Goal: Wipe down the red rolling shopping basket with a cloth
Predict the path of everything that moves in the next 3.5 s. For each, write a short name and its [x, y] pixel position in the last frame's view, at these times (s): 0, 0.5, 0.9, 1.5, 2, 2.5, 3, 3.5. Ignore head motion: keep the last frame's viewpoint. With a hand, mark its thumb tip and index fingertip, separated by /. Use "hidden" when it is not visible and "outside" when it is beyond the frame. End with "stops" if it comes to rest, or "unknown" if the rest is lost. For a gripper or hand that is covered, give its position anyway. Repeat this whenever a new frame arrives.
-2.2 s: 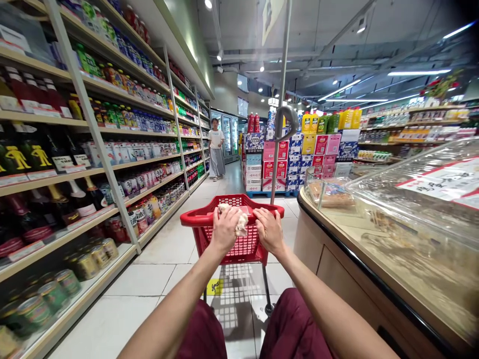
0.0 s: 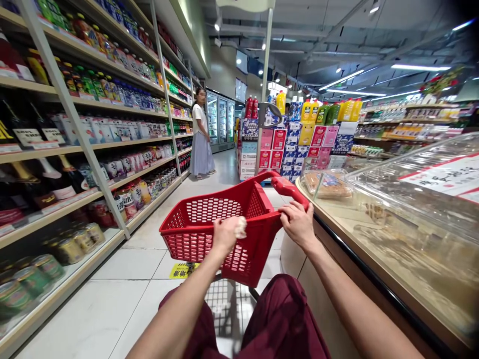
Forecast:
red rolling shopping basket: [225, 234] [231, 234] [232, 234] [235, 233] [238, 233] [237, 233] [238, 231] [242, 230]
white cloth: [239, 227] [195, 238] [195, 239] [199, 236] [185, 239] [198, 235] [196, 233] [224, 233]
left hand: [241, 230]/[244, 220] [200, 243]/[202, 230] [193, 245]/[198, 231] [203, 243]/[200, 229] [181, 240]/[183, 232] [195, 238]/[199, 230] [197, 235]/[200, 229] [215, 232]/[219, 227]
right hand: [280, 214]/[275, 213] [263, 225]/[261, 220] [253, 232]/[250, 225] [253, 237]/[251, 234] [256, 238]/[253, 235] [259, 238]/[255, 235] [261, 235]/[256, 231] [266, 233]/[258, 226]

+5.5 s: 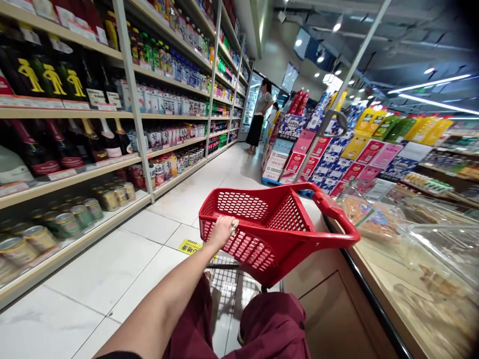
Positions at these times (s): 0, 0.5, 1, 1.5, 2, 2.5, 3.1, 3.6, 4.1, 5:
red rolling shopping basket: [258, 232] [258, 224] [255, 223] [257, 220] [257, 218] [258, 220] [256, 218] [262, 227] [256, 226] [254, 216]
white cloth: [234, 225] [231, 224] [316, 236] [320, 225] [310, 227] [287, 257] [305, 245] [305, 227] [291, 231] [328, 220]
left hand: [233, 224]/[237, 225] [230, 230]/[237, 217] [232, 229]/[237, 217] [236, 228]/[241, 216] [238, 229]/[243, 216] [238, 231]/[243, 218] [238, 231]/[242, 218] [230, 238]/[242, 224] [231, 238]/[240, 224] [233, 228]/[239, 216]

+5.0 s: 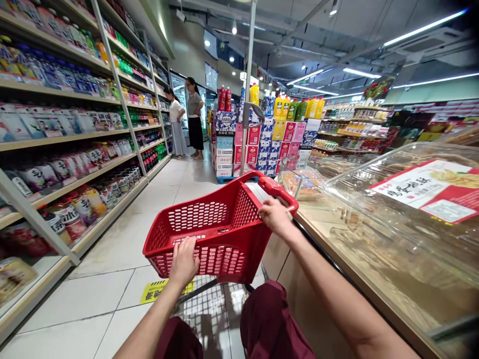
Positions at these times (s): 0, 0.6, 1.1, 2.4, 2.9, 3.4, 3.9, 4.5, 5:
red rolling shopping basket: [213, 231] [216, 229] [214, 230] [213, 230] [213, 234] [212, 244] [213, 245] [214, 246] [212, 249]
white cloth: [275, 207] [268, 224] [273, 221] [256, 210] [254, 212] [231, 235] [245, 229] [278, 225] [265, 225]
left hand: [194, 257]/[196, 240] [194, 254]/[197, 237] [192, 256]/[196, 238] [193, 263]/[195, 241] [192, 267]/[195, 243] [189, 280]/[190, 254] stops
right hand: [266, 215]/[260, 218] [256, 223]/[248, 214] [263, 221]/[254, 213] [254, 219]/[246, 212] [252, 224]/[243, 215] [245, 236]/[236, 230] [256, 237]/[244, 229] [278, 245]/[274, 234] [269, 231]/[261, 222]

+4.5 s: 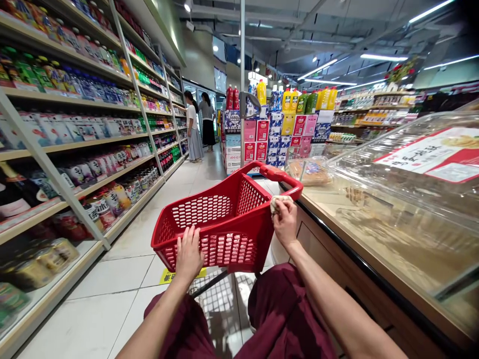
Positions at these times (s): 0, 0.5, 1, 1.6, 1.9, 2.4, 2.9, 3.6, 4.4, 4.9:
white cloth: [278, 203] [264, 202] [234, 217] [250, 209] [206, 228] [182, 246] [197, 243] [169, 247] [169, 247] [200, 241]
left hand: [197, 251]/[199, 232] [197, 251]/[199, 231] [195, 255]/[198, 233] [184, 259]/[179, 237] [207, 248]/[203, 226] [181, 245]/[186, 236] [188, 246]/[193, 237] [169, 249]/[175, 238] [171, 248]/[178, 238] [185, 248]/[194, 236]
right hand: [278, 222]/[273, 212] [268, 208]/[260, 200] [242, 220]/[237, 213] [250, 217]/[243, 206] [206, 230]/[206, 214] [233, 225]/[230, 218] [226, 232]/[223, 226] [226, 234]/[222, 227] [228, 236]/[223, 227] [228, 237]/[223, 228]

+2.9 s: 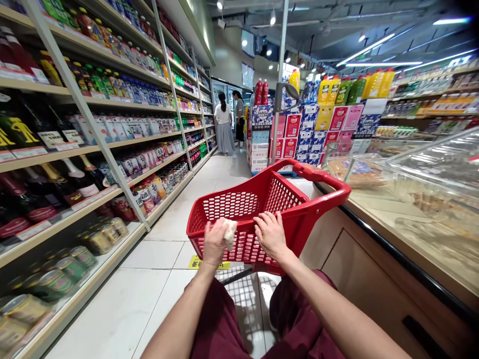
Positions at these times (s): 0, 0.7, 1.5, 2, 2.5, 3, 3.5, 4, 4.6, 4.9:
white cloth: [228, 231] [202, 232] [202, 232] [230, 230] [222, 229] [221, 224] [244, 222] [241, 222] [234, 223] [212, 227]
left hand: [220, 233]/[224, 226] [202, 233]/[208, 225] [204, 233]/[210, 225] [217, 235]/[224, 225] [220, 229]/[222, 220] [223, 228]/[224, 220] [237, 229]/[239, 220] [235, 227]/[236, 218] [233, 228]/[234, 218] [211, 227]/[215, 220]

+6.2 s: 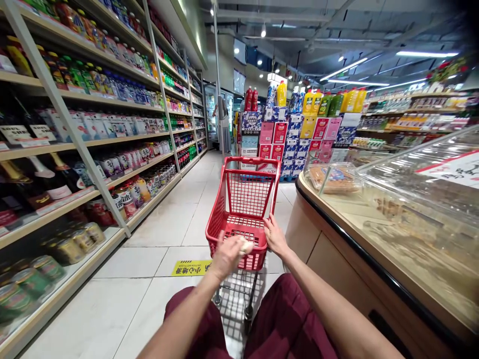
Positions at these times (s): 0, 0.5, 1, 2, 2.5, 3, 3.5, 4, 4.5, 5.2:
white cloth: [245, 246] [239, 245] [271, 229] [270, 236] [270, 240] [254, 243] [242, 244] [255, 242] [282, 238] [271, 236]
left hand: [239, 249]/[241, 243] [237, 247]/[241, 239] [229, 247]/[237, 230] [215, 252]/[224, 236] [218, 254]/[225, 236] [219, 256]/[227, 236] [221, 257]/[227, 236] [219, 256]/[231, 236] [225, 255]/[234, 237] [228, 257]/[234, 240]
right hand: [267, 226]/[263, 218] [267, 226]/[263, 218] [270, 238]/[271, 221] unknown

